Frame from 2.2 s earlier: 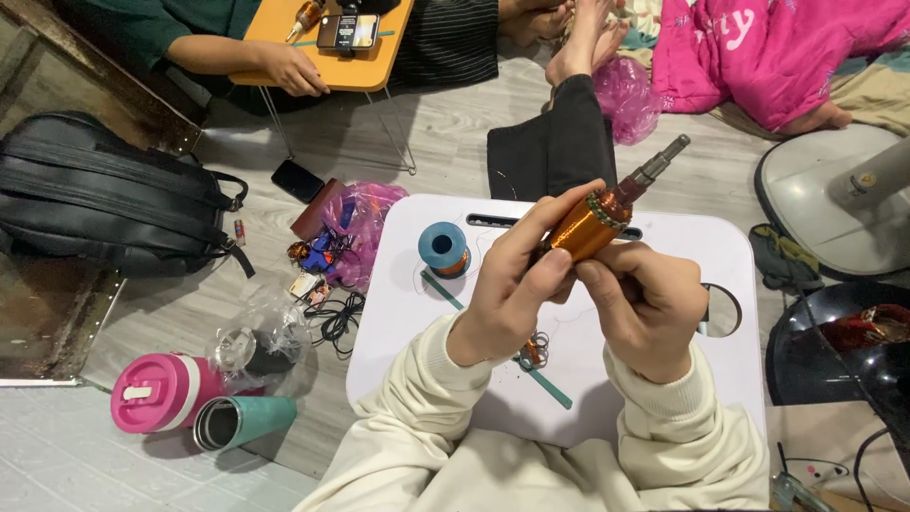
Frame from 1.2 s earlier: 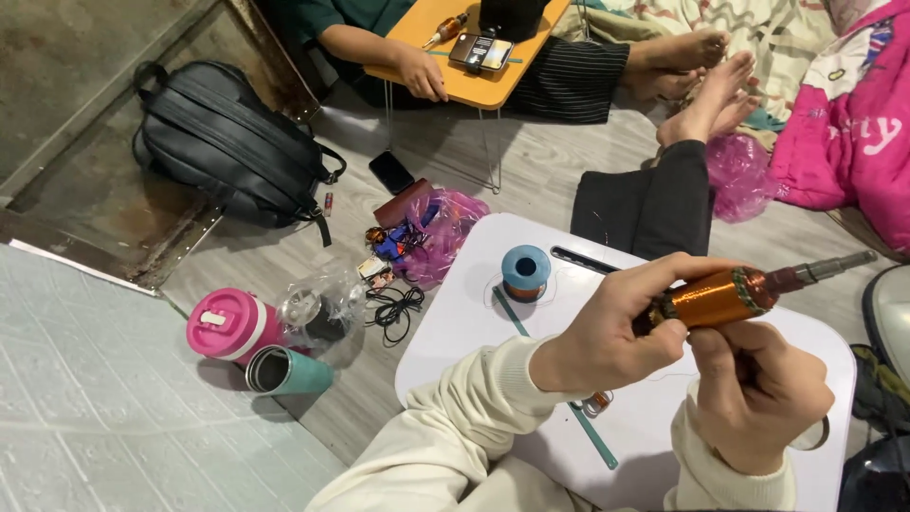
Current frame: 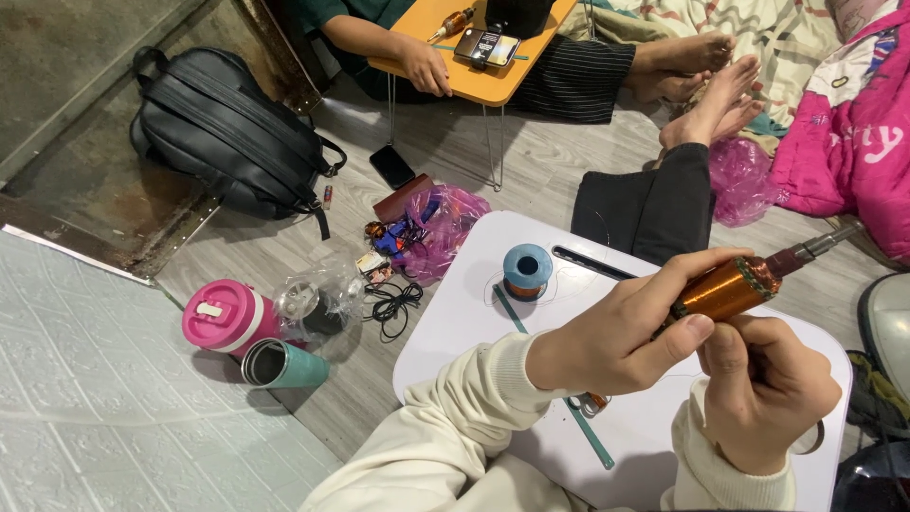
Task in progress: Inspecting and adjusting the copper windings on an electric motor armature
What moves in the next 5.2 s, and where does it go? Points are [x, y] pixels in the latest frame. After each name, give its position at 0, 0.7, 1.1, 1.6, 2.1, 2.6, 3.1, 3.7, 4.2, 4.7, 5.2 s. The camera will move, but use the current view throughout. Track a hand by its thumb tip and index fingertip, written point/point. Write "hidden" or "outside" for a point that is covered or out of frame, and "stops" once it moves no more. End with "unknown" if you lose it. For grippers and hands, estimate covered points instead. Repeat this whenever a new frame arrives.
copper-wound motor armature: [731, 287] [713, 275] [713, 284] [741, 283] [729, 289] [716, 276] [700, 280] [704, 283] [708, 278] [692, 277] [691, 282]
left hand: [705, 318]/[741, 251] [694, 291]/[731, 246] [695, 296]/[721, 268] [708, 308]/[744, 246] [694, 304]/[742, 251] [693, 297]/[735, 236] [674, 305]/[718, 242] [675, 305]/[720, 244] [689, 315]/[716, 239] [697, 321]/[702, 236] [672, 320]/[713, 236]
right hand: [721, 324]/[720, 347] [706, 321]/[703, 346] [706, 322]/[705, 344] [726, 315]/[726, 349] [721, 316]/[723, 336] [713, 312]/[715, 331] [695, 315]/[691, 320] [703, 317]/[697, 319] [738, 320]/[724, 332] [765, 319]/[749, 333] [786, 316]/[766, 336]

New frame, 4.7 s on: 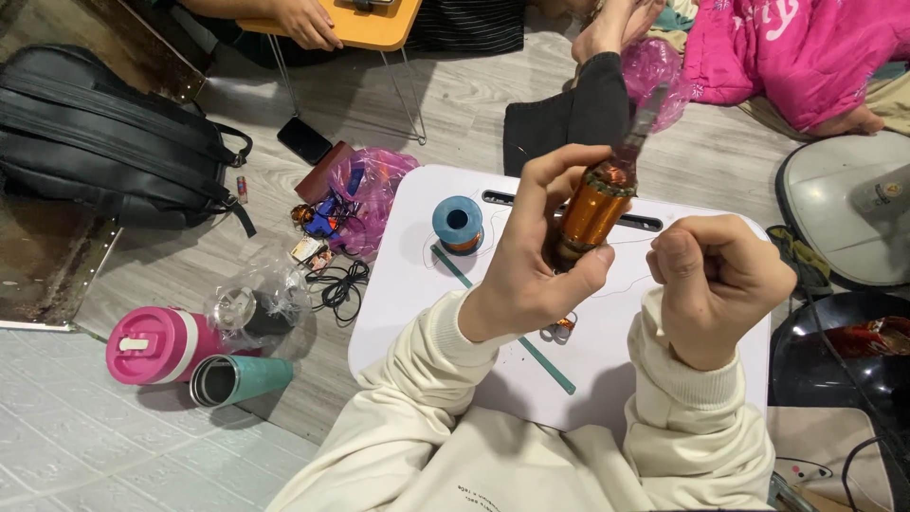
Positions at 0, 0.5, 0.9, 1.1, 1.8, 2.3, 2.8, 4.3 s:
copper-wound motor armature: [597, 203] [596, 210] [586, 206] [588, 206] [579, 211] [580, 211] [579, 211] [586, 202]
left hand: [609, 249]/[599, 157] [583, 255]/[610, 155] [568, 242]/[592, 152] [565, 249]/[596, 150] [554, 252]/[588, 152] [550, 256]/[588, 153] [571, 256]/[589, 150] [591, 227]/[624, 163]
right hand: [676, 230]/[666, 246] [694, 223]/[682, 244] [689, 221]/[680, 245] [692, 221]/[680, 243] [689, 218]/[680, 246] [691, 219]/[681, 245] [691, 219]/[683, 244] [643, 231]/[641, 245]

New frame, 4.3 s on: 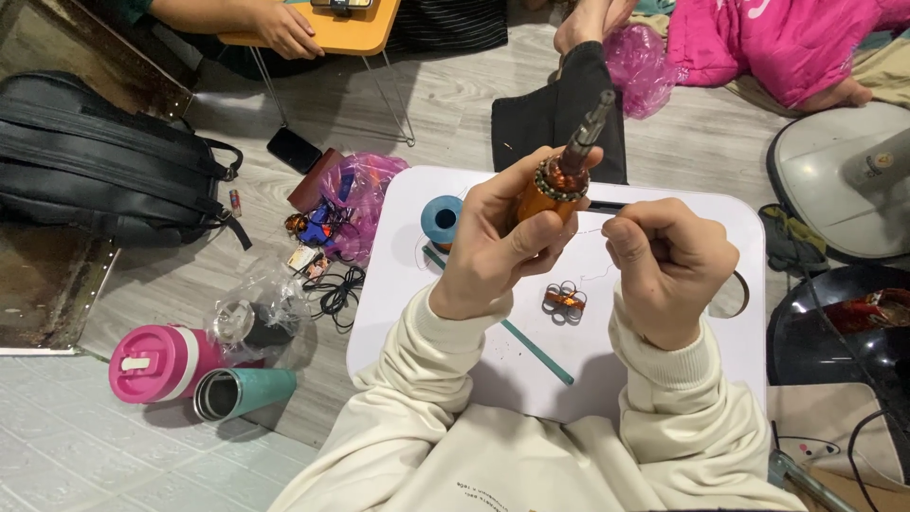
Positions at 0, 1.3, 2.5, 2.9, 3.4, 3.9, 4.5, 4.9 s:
copper-wound motor armature: [555, 192] [571, 193] [575, 203] [572, 210] [569, 213] [568, 214] [589, 192] [593, 189]
left hand: [558, 217]/[591, 151] [542, 194]/[578, 138] [550, 233]/[596, 151] [544, 240]/[594, 163] [555, 254]/[589, 172] [559, 253]/[596, 171] [557, 196]/[598, 147] [571, 225]/[610, 145]
right hand: [617, 217]/[618, 232] [595, 221]/[601, 229] [608, 225]/[618, 232] [601, 231]/[613, 234] [595, 237]/[607, 240] [589, 240]/[598, 241] [593, 218]/[598, 215] [598, 224]/[605, 220]

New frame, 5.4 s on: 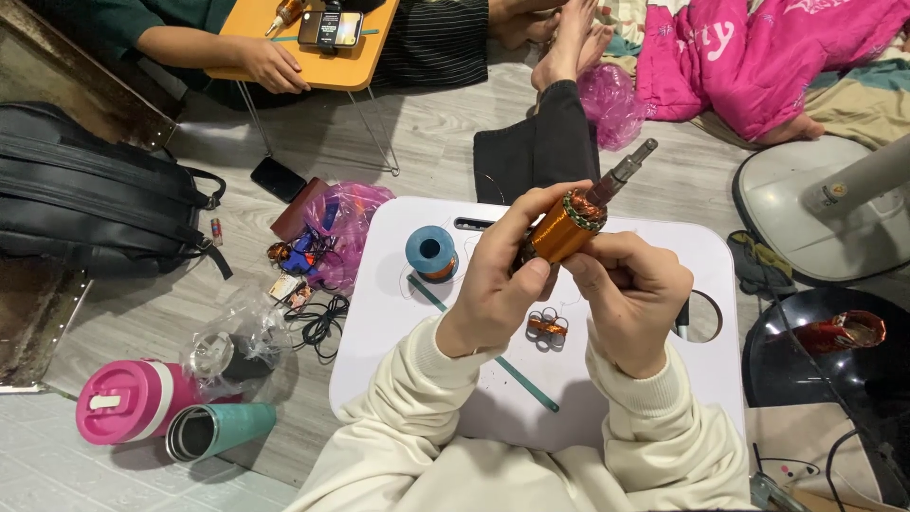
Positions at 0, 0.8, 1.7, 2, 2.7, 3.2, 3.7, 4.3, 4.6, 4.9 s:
copper-wound motor armature: [567, 226] [571, 228] [594, 220] [584, 213] [571, 225] [570, 224] [583, 216] [582, 221] [583, 225] [585, 230]
right hand: [575, 257]/[578, 252] [579, 260]/[581, 254] [580, 243]/[586, 254] [571, 241]/[574, 260] [562, 248]/[563, 263] [567, 248]/[562, 260] [563, 243]/[563, 259] [576, 249]/[578, 268] [578, 249]/[581, 267] [580, 253]/[585, 272]

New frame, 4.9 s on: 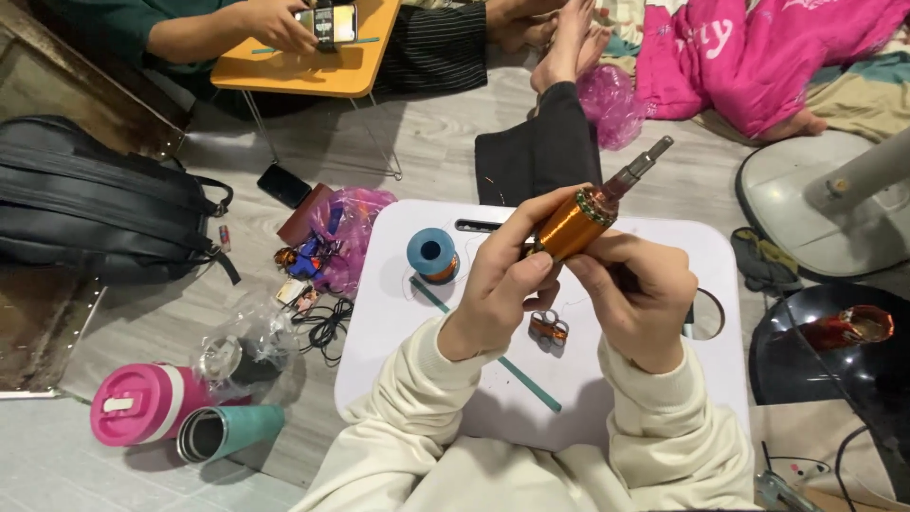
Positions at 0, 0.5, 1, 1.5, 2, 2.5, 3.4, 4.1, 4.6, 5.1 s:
copper-wound motor armature: [576, 223] [578, 223] [569, 219] [567, 225] [571, 229] [573, 235] [577, 232] [583, 241] [578, 241] [573, 243]
left hand: [549, 254]/[580, 187] [543, 259]/[578, 195] [536, 238]/[570, 176] [536, 254]/[563, 188] [551, 266]/[568, 194] [541, 270]/[564, 205] [540, 248]/[576, 208] [549, 261]/[587, 200] [554, 272]/[575, 208] [544, 276]/[565, 215]
right hand: [571, 247]/[578, 265] [573, 247]/[573, 260] [559, 241]/[565, 264] [562, 247]/[568, 265] [566, 253]/[569, 269] [570, 258]/[564, 266] [570, 259]/[567, 270] [566, 266]/[571, 275] stops

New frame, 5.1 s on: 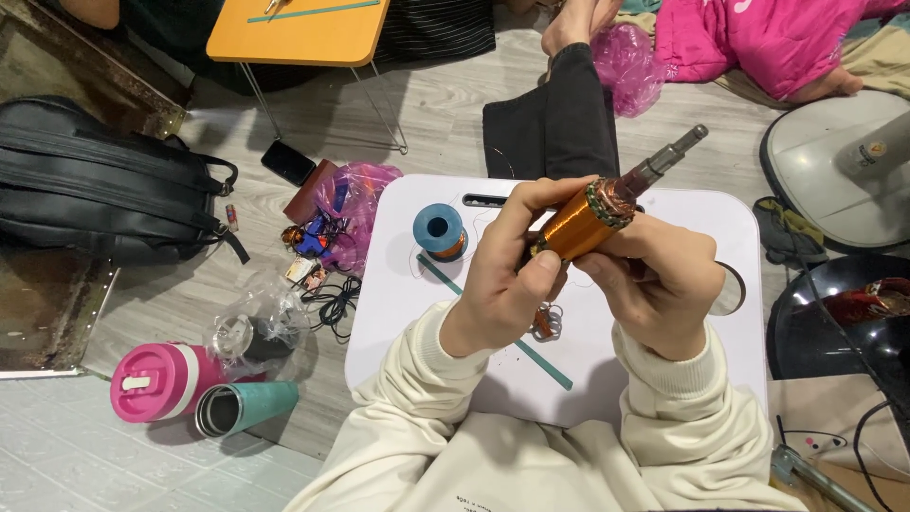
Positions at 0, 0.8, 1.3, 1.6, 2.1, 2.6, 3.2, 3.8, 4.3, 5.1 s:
copper-wound motor armature: [587, 219] [575, 210] [570, 213] [571, 213] [573, 213] [575, 216] [575, 220] [578, 216] [587, 205] [598, 189]
left hand: [555, 255]/[579, 188] [548, 244]/[576, 174] [541, 247]/[573, 176] [531, 245]/[574, 177] [540, 240]/[578, 179] [543, 252]/[581, 183] [545, 266]/[578, 191] [550, 237]/[580, 183] [554, 231]/[600, 166] [552, 211]/[597, 154]
right hand: [576, 243]/[585, 258] [562, 240]/[572, 258] [564, 246]/[576, 266] [564, 248]/[576, 267] [575, 252]/[590, 261] [579, 256]/[593, 266] [576, 262]/[591, 265] [578, 259]/[594, 273] [582, 244]/[596, 258] [592, 231]/[599, 239]

